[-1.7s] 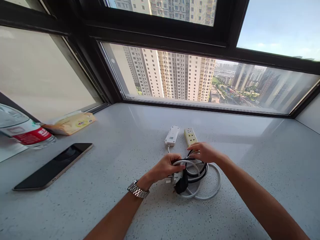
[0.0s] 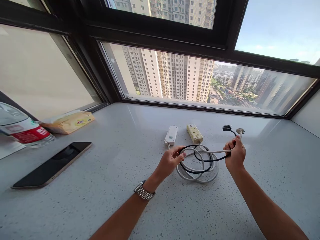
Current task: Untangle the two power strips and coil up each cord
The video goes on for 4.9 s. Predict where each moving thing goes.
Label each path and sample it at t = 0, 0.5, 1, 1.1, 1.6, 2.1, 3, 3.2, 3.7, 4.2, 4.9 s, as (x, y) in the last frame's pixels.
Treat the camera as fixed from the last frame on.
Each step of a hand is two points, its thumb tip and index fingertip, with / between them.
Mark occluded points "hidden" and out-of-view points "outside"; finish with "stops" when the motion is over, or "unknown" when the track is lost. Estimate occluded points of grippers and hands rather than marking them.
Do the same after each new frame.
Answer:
yellowed power strip with black cord: (194, 134) (195, 133) (193, 132) (188, 130) (153, 123) (149, 123) (152, 123) (151, 123) (191, 114) (250, 116) (274, 165)
white power strip with grey cord: (171, 135) (172, 136) (169, 135) (165, 135) (124, 133) (126, 132) (126, 134) stops
left hand: (187, 152)/(187, 150) (203, 144)/(205, 134) (194, 147)/(198, 137) (189, 143)/(193, 134) (156, 134)/(157, 125) (167, 139)/(171, 134) (183, 123)/(183, 124) (182, 112)/(182, 111) (211, 76)/(214, 76) outside (223, 134)/(219, 134)
right hand: (240, 132)/(235, 144) (276, 118)/(271, 127) unknown

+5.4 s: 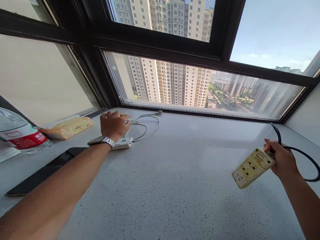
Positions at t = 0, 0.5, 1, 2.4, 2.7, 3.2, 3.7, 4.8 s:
yellowed power strip with black cord: (253, 168) (239, 169) (206, 161) (211, 208) (213, 203) stops
left hand: (138, 119)/(136, 120) (144, 143)/(144, 138) (206, 177)/(206, 152) (192, 130)/(202, 135) (172, 125)/(173, 123) (148, 126)/(151, 125) (157, 122)/(160, 126) (98, 107)/(102, 132)
right hand: (264, 139)/(269, 151) (249, 138)/(253, 150) (212, 134)/(215, 145) (205, 145)/(196, 146) (194, 162)/(194, 160) (233, 143)/(235, 152) (237, 124)/(236, 130) (201, 145)/(204, 149)

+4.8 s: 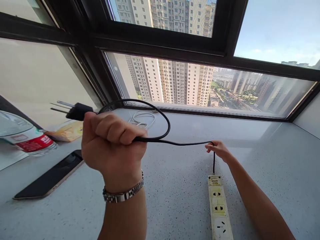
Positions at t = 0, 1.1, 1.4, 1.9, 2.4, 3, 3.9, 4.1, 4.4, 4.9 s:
yellowed power strip with black cord: (219, 208) hidden (204, 168) (204, 163) (206, 156) (199, 167) (218, 155) (234, 151) (269, 149) (277, 149)
white power strip with grey cord: (140, 123) (140, 123) (140, 123) (140, 123) (140, 123) (140, 123) (140, 123) (140, 123) (140, 123) (111, 139)
left hand: (94, 110)/(100, 137) (197, 117)/(194, 130) (175, 112)/(175, 124) (170, 126)/(167, 134) (192, 134)/(188, 142) (197, 150)/(190, 152) (190, 141)/(188, 144) (190, 142)/(187, 145) (178, 140)/(177, 139) (137, 129)/(133, 132)
right hand: (204, 146)/(208, 150) (199, 149)/(199, 137) (200, 162)/(200, 133) (193, 160)/(196, 147) (201, 165)/(190, 158) (195, 177)/(186, 165) (199, 160)/(196, 162) (216, 152)/(213, 152) (251, 149)/(248, 149) (250, 146)/(249, 143)

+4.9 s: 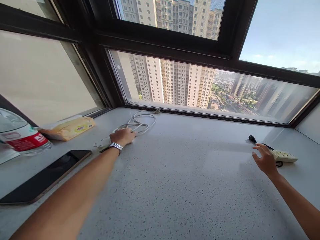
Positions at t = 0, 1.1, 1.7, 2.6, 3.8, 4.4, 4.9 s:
white power strip with grey cord: (111, 141) (123, 144) (124, 142) (144, 150) (170, 153) (174, 159) (175, 160)
left hand: (138, 131)/(133, 133) (189, 137)/(200, 143) (146, 125)/(145, 127) (219, 141)/(208, 153) (139, 114)/(145, 131) (77, 116)/(99, 133) (69, 120)/(98, 134)
right hand: (254, 152)/(252, 149) (203, 161)/(202, 166) (218, 172)/(220, 181) (234, 133)/(230, 139) (194, 167)/(195, 159) (218, 154)/(217, 145) (218, 153)/(215, 142)

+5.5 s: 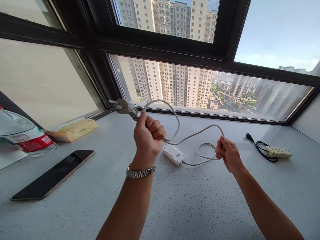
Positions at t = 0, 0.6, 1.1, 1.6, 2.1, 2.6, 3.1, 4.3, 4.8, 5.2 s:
white power strip with grey cord: (174, 155) (179, 156) (182, 156) (186, 161) (185, 161) (188, 165) (202, 152) (226, 173) (225, 201) (208, 176)
left hand: (145, 110)/(148, 127) (218, 138)/(213, 148) (123, 108)/(138, 132) (77, 107)/(98, 128) (211, 130)/(212, 148) (157, 108)/(157, 120) (120, 111)/(121, 120) (234, 170)/(226, 157) (229, 181)/(235, 175) (211, 161)/(216, 159)
right hand: (222, 136)/(219, 149) (204, 154)/(212, 164) (195, 165)/(203, 171) (233, 133)/(236, 141) (201, 162)/(213, 165) (188, 182)/(194, 190) (206, 155)/(209, 162) (243, 134)/(225, 131) (236, 130)/(234, 140) (223, 137)/(211, 147)

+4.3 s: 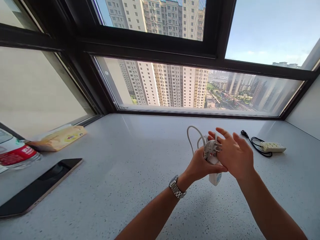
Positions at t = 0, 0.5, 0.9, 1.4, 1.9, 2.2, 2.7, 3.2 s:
white power strip with grey cord: (215, 173) (215, 202) (201, 177) (202, 166) (195, 163) (209, 167) (272, 176) (284, 172)
left hand: (227, 169)/(219, 156) (220, 181)/(227, 174) (205, 161)/(210, 158) (202, 152)/(199, 152) unknown
right hand: (233, 132)/(216, 130) (228, 128)/(227, 138) (217, 135)/(206, 146) (203, 146)/(205, 151) (193, 168)/(194, 152) (210, 176)/(203, 157) (276, 176)/(266, 165) (264, 153)/(262, 154)

